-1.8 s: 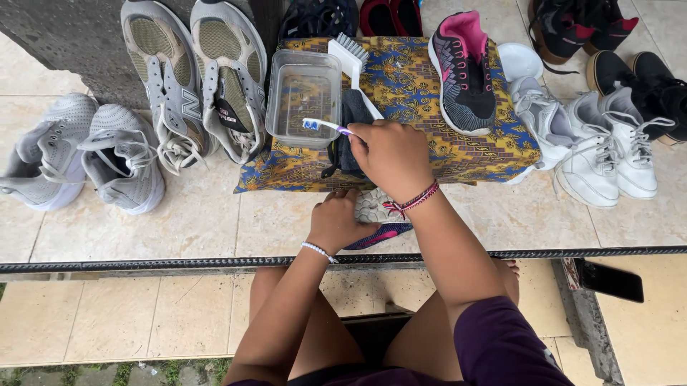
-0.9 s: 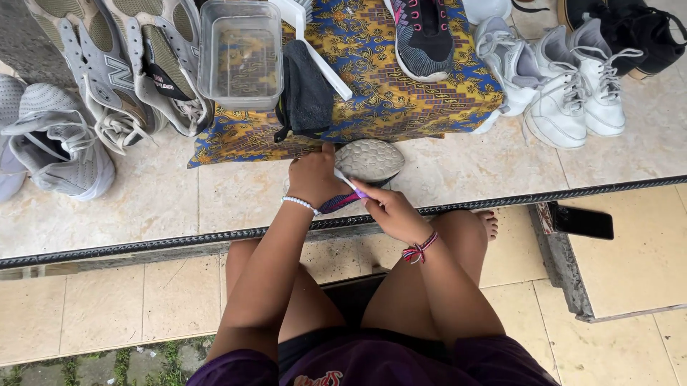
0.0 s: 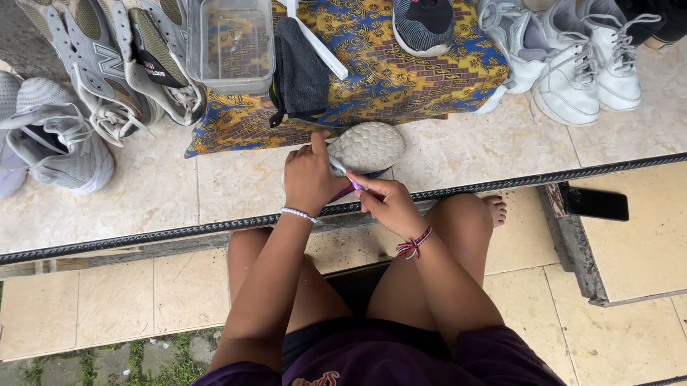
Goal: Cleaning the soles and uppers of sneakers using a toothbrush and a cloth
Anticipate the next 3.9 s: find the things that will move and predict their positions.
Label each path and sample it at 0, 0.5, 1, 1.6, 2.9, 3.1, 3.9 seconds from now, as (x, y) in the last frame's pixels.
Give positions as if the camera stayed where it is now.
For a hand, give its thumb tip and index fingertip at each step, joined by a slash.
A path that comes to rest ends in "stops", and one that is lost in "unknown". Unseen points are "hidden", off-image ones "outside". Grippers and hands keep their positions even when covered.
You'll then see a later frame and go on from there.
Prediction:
purple and white toothbrush: (354, 182) (356, 179) (393, 152) (387, 171) (398, 169) (404, 160) (370, 179)
left hand: (344, 176)/(325, 137) (351, 181)/(328, 140) (352, 182)/(330, 145) (351, 180)/(332, 140) (352, 179)/(342, 134) stops
right hand: (361, 194)/(349, 175) (363, 190)/(351, 176) (398, 162)/(385, 142) (394, 184)/(382, 160) (402, 179)/(393, 155) (410, 170)/(402, 148) (381, 190)/(367, 168)

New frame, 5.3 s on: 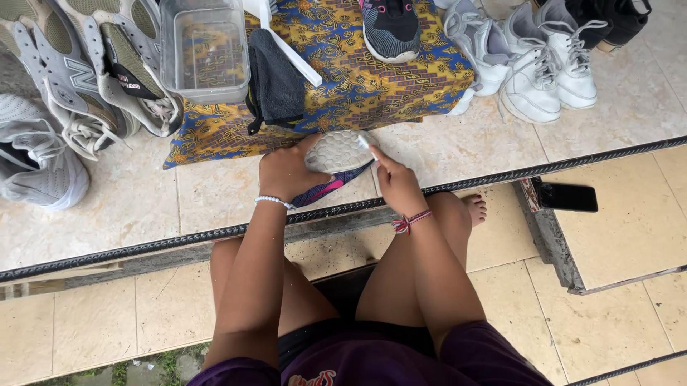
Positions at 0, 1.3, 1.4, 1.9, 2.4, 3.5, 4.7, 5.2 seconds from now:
purple and white toothbrush: (375, 158) (350, 164) (381, 153) (395, 151) (383, 151) (314, 24) (326, 68) (326, 68)
black and pink sneaker with white sole: (322, 166) (326, 168) (327, 168) (332, 161) (325, 157) (307, 140) (300, 160) (308, 155)
dark grey and green cloth: (276, 80) (276, 80) (276, 80) (276, 80) (276, 80) (276, 80) (333, 103) (415, 142)
left hand: (329, 177)/(318, 136) (331, 185)/(306, 152) (331, 187)/(306, 154) (339, 183)/(334, 147) (320, 183)/(329, 176) (316, 180)/(318, 177) (282, 130)/(282, 102) (294, 184)/(277, 144)
right hand: (384, 168)/(370, 146) (358, 176)/(342, 155) (384, 161)/(374, 139) (385, 159)/(390, 140) (370, 168)/(384, 144) (309, 20)/outside (344, 67)/(341, 61) (425, 141)/(416, 145)

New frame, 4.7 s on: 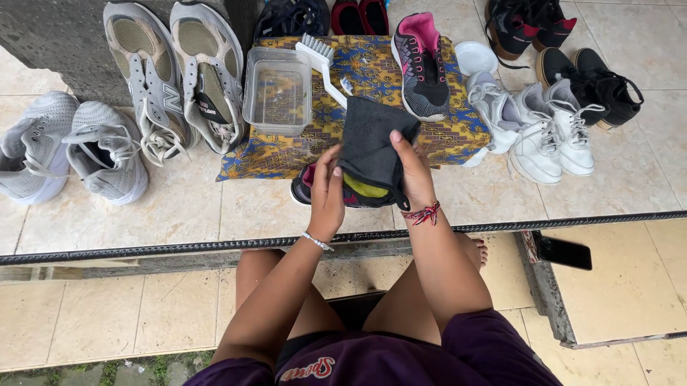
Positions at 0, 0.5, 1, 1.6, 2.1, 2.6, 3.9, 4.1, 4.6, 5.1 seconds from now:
black and pink sneaker with white sole: (346, 193) (342, 186) (348, 188) (352, 188) (357, 190) (364, 191) (368, 194) (368, 197) (371, 198) (364, 201)
dark grey and green cloth: (376, 150) (434, 187) (348, 186) (387, 189) (424, 190) (349, 190) (359, 180) (360, 185) (345, 189) (381, 202)
left hand: (335, 168)/(338, 146) (326, 209)/(317, 174) (324, 206)/(323, 190) (339, 209)/(336, 192) (331, 212)/(306, 167) (334, 215)/(325, 186) (342, 214)/(336, 193) (342, 214)/(338, 193) (335, 209)/(331, 190) (345, 215)/(337, 184)
right hand: (393, 128)/(389, 122) (444, 188)/(436, 190) (326, 200)/(334, 175) (356, 197)/(365, 177) (445, 188)/(442, 188) (331, 203)/(329, 186) (344, 178)/(342, 178) (351, 193)/(347, 184) (326, 206)/(316, 184) (385, 238)/(366, 224)

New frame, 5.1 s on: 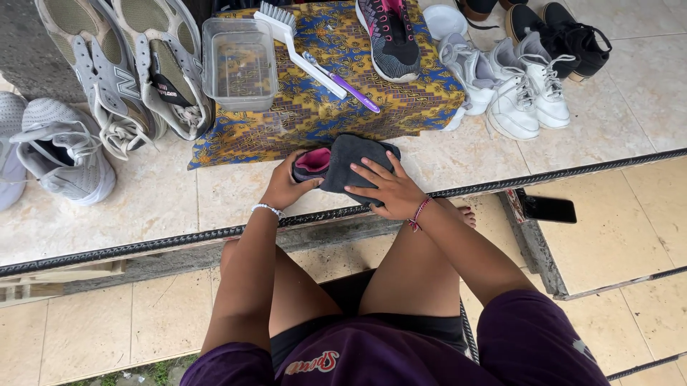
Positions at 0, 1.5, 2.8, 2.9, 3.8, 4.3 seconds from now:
dark grey and green cloth: (361, 167) (322, 160) (409, 146) (401, 145) (363, 154) (310, 163)
left hand: (324, 182)/(313, 152) (313, 183)/(310, 159) (321, 171)/(315, 149) (316, 166)/(313, 146) (289, 144)/(313, 142) (288, 151)/(301, 149)
right hand: (368, 202)/(346, 189) (300, 179)/(296, 156) (397, 139)/(406, 132) (387, 142)/(398, 135) (349, 175)/(343, 152) (297, 183)/(294, 174)

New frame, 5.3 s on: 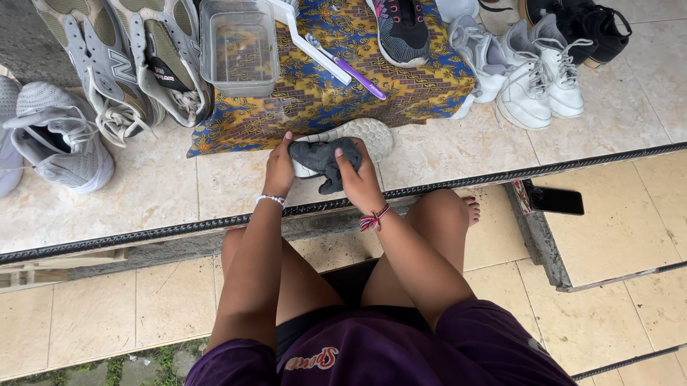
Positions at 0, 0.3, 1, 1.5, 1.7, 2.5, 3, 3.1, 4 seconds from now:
dark grey and green cloth: (325, 161) (353, 153) (356, 148) (348, 151) (362, 142) (372, 159) (374, 163) (376, 162) (339, 154)
left hand: (291, 131)/(303, 138) (282, 138)/(280, 131) (320, 151)/(335, 144) (287, 144)/(294, 140) (273, 138)/(281, 138) (324, 191)/(338, 157) (361, 205)/(343, 169) (378, 208)/(352, 163) (323, 135)/(332, 126)
right hand: (343, 151)/(340, 149) (367, 126)/(363, 129) (368, 161)/(387, 122) (412, 136)/(399, 133) (441, 120)/(434, 114) (406, 110)/(392, 107) (398, 119)/(391, 108) (387, 123)/(385, 114) (356, 135)/(347, 126)

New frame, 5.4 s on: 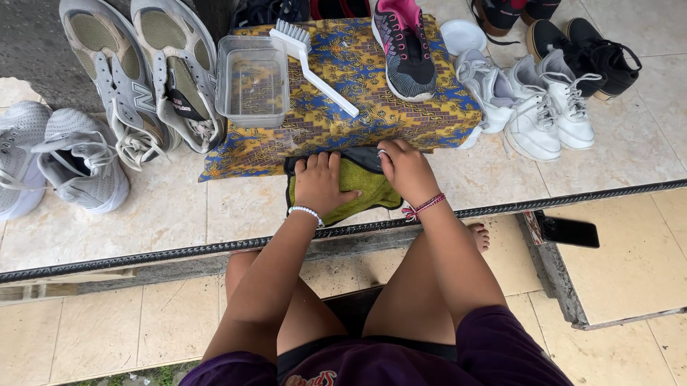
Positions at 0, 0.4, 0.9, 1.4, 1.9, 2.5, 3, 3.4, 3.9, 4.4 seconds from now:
purple and white toothbrush: hidden (379, 189) (390, 126) (372, 90) stops
left hand: (357, 195)/(334, 159) (356, 195)/(333, 159) (356, 195)/(333, 158) (356, 195)/(334, 160) (355, 197)/(332, 168) (340, 176)/(329, 169) (340, 171)/(320, 169) (337, 173)/(318, 169) (338, 174)/(317, 171) (332, 166)/(312, 167)
right hand: (384, 154)/(380, 146) (389, 156)/(379, 149) (444, 121)/(442, 114) (398, 127)/(401, 118) (352, 175)/(361, 148) (357, 158)/(367, 158) (358, 169)/(365, 157) (371, 146)/(373, 165) (371, 166)/(370, 154) (372, 167)/(399, 152)

